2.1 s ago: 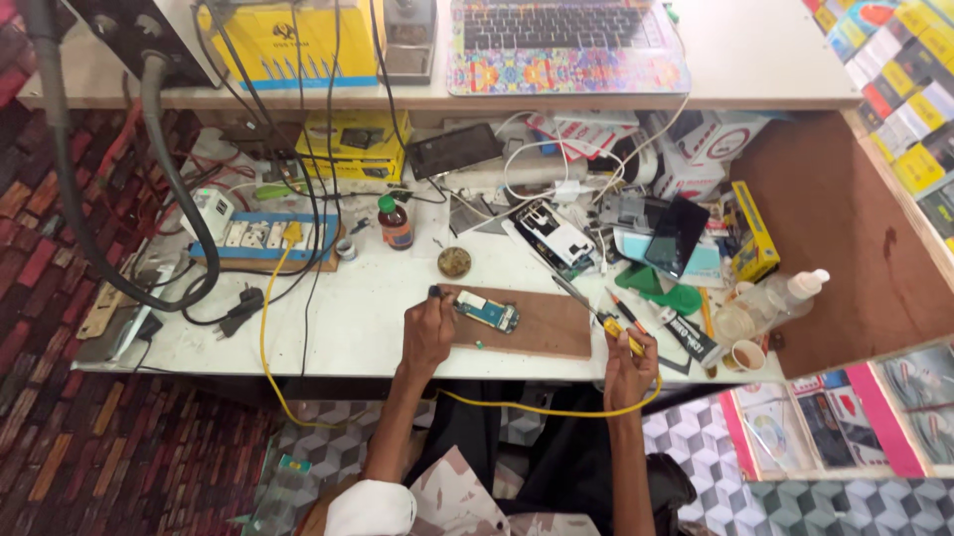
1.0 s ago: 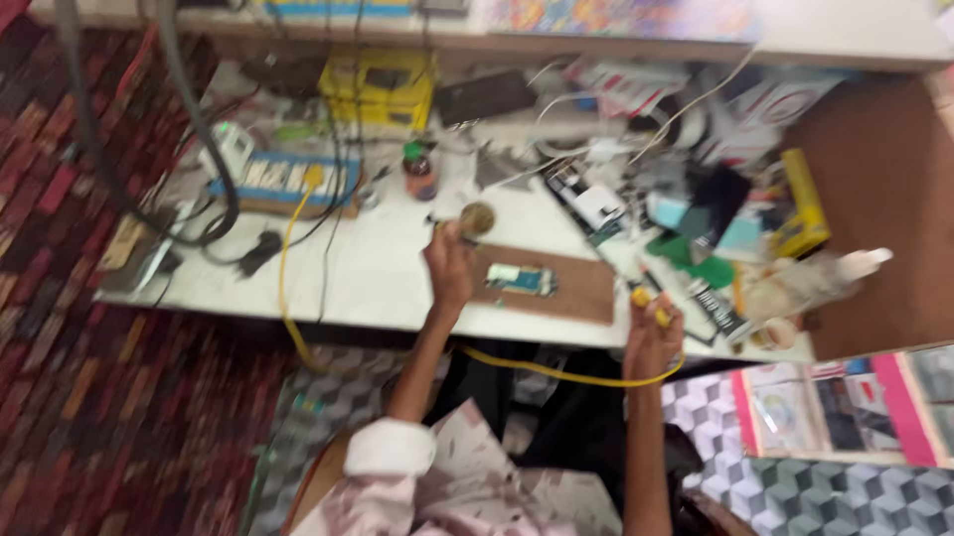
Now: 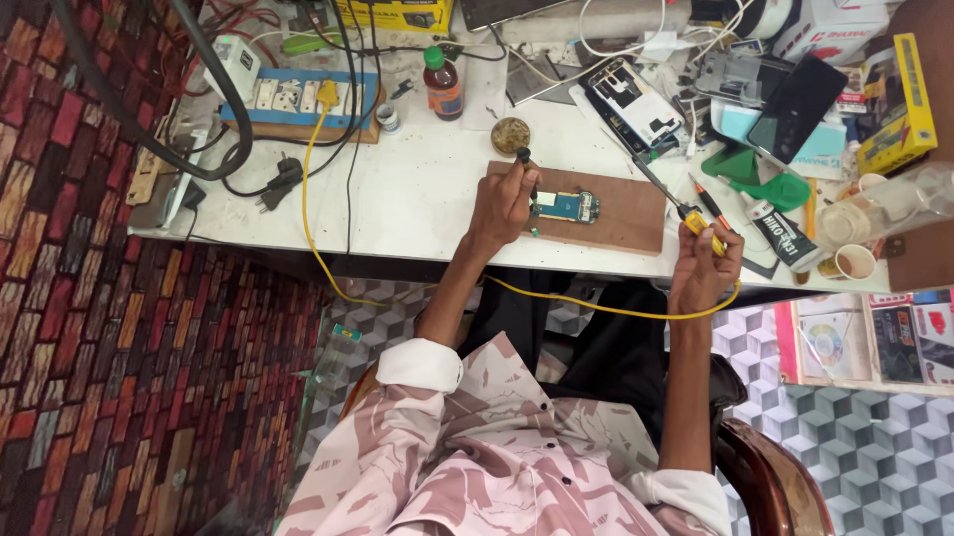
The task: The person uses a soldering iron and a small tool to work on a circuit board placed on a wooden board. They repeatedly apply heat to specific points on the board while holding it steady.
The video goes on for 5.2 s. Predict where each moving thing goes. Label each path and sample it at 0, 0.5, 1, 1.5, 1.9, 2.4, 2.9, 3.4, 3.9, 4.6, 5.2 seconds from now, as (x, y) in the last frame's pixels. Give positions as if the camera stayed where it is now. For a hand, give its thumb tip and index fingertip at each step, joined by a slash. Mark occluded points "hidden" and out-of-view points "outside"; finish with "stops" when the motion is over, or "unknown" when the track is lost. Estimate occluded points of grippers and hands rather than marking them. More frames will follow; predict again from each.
yellow soldering iron: (690, 217) (691, 217) (691, 217) (696, 190) (688, 185) (677, 183) (638, 173) (601, 154) (600, 166) (617, 162) (601, 161)
left hand: (532, 168)/(538, 175) (537, 171)/(536, 169) (541, 177)/(538, 161) (539, 180)/(537, 157) (542, 184)/(536, 156) (540, 186)/(537, 155) (542, 184)/(539, 158) (544, 182)/(539, 159) (537, 187)/(537, 156) (538, 183)/(536, 172) (539, 178)/(534, 167)
right hand: (710, 232)/(715, 229) (710, 232)/(716, 230) (719, 233)/(719, 232) (710, 191)/(730, 186) (689, 184)/(713, 173) (681, 180)/(703, 175) (653, 183)/(651, 155) (609, 164)/(614, 141) (605, 167)/(627, 144) (616, 172)/(642, 141) (600, 180)/(594, 157)

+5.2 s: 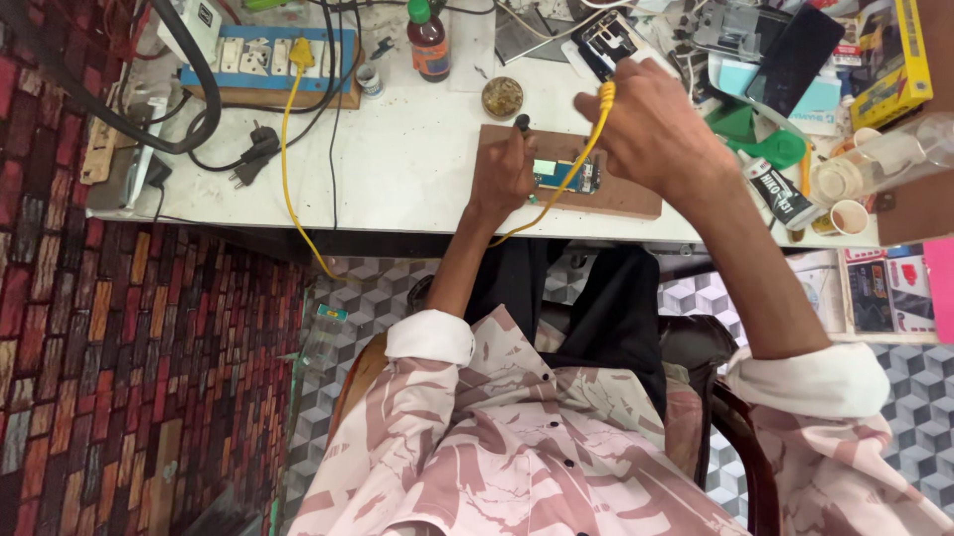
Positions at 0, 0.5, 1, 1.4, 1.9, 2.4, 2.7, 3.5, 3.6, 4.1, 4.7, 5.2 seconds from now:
yellow soldering iron: (602, 119) (625, 176) (631, 232) (748, 214) (719, 240) (705, 257) (710, 262) (703, 212) (697, 200) (713, 154) (688, 137) (682, 134)
small black and green screwdriver: (523, 130) (528, 132) (533, 136) (526, 139) (528, 158) (597, 204) (605, 214) (516, 148) (514, 142) (509, 142) (509, 150) (508, 150)
left hand: (533, 141)/(526, 130) (536, 141)/(533, 129) (542, 143)/(532, 133) (536, 142)/(529, 143) (530, 159)/(545, 156) (601, 201)/(615, 196) (613, 215)/(626, 209) (518, 141)/(526, 145) (519, 139)/(526, 142) (514, 138)/(522, 142) (511, 147)/(519, 143) (512, 148)/(518, 145)
right hand: (602, 139)/(595, 115) (602, 180)/(603, 179) (643, 247)/(632, 251) (746, 227)/(774, 230) (721, 254)/(740, 254) (711, 270)/(733, 268) (716, 275)/(741, 276) (711, 222)/(737, 217) (704, 216)/(736, 203) (731, 171)/(759, 173) (709, 129)/(750, 131) (700, 123)/(735, 123)

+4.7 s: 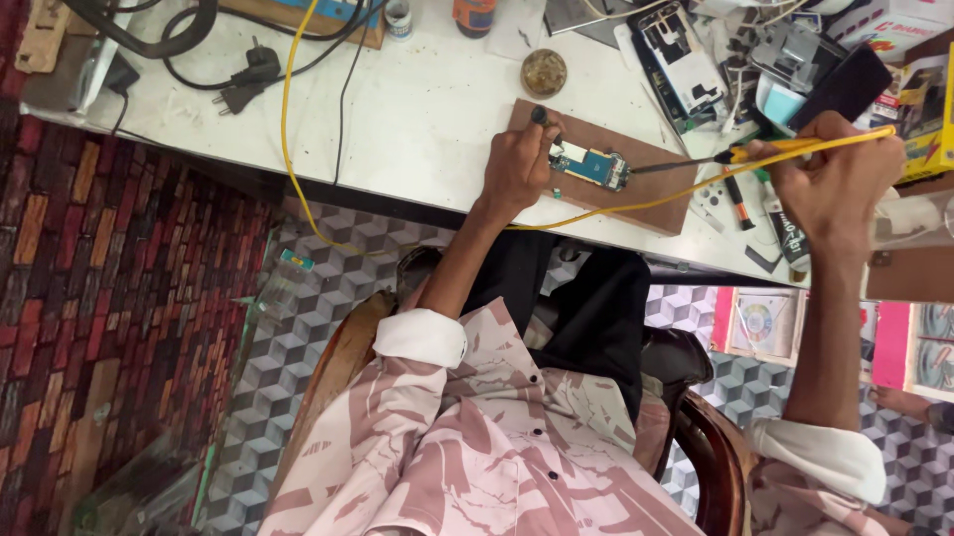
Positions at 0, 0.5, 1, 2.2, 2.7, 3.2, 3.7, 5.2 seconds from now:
yellow soldering iron: (738, 155) (728, 149) (715, 132) (753, 137) (796, 217) (771, 236) (730, 193) (687, 104)
right hand: (763, 152)/(804, 164) (752, 142)/(787, 150) (712, 131)/(789, 99) (769, 123)/(813, 144) (800, 240)/(835, 243) (786, 258)/(803, 264) (741, 201)/(772, 225) (664, 123)/(719, 88)

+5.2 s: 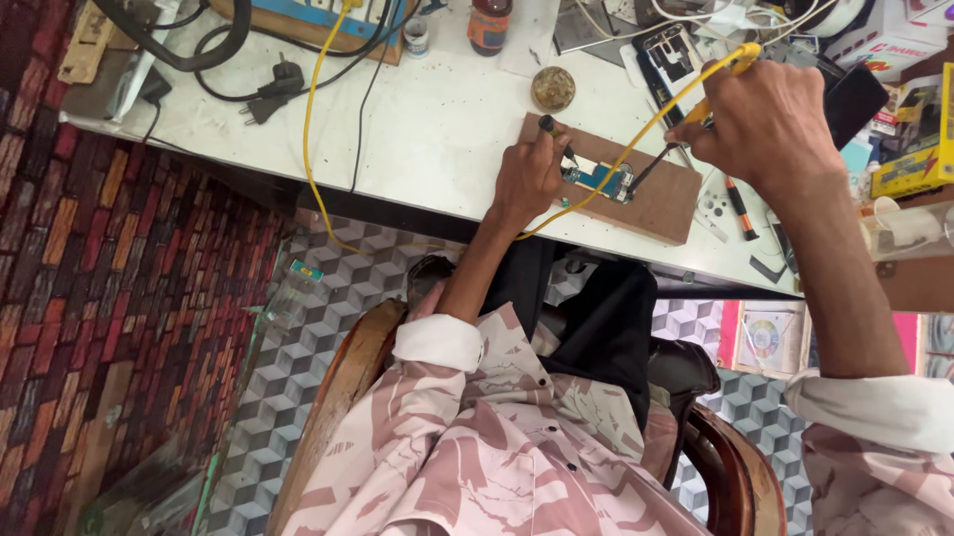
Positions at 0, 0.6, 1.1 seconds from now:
yellow soldering iron: (695, 118) (711, 116) (718, 191)
right hand: (673, 135)/(725, 102) (687, 134)/(735, 109) (729, 178)/(759, 206)

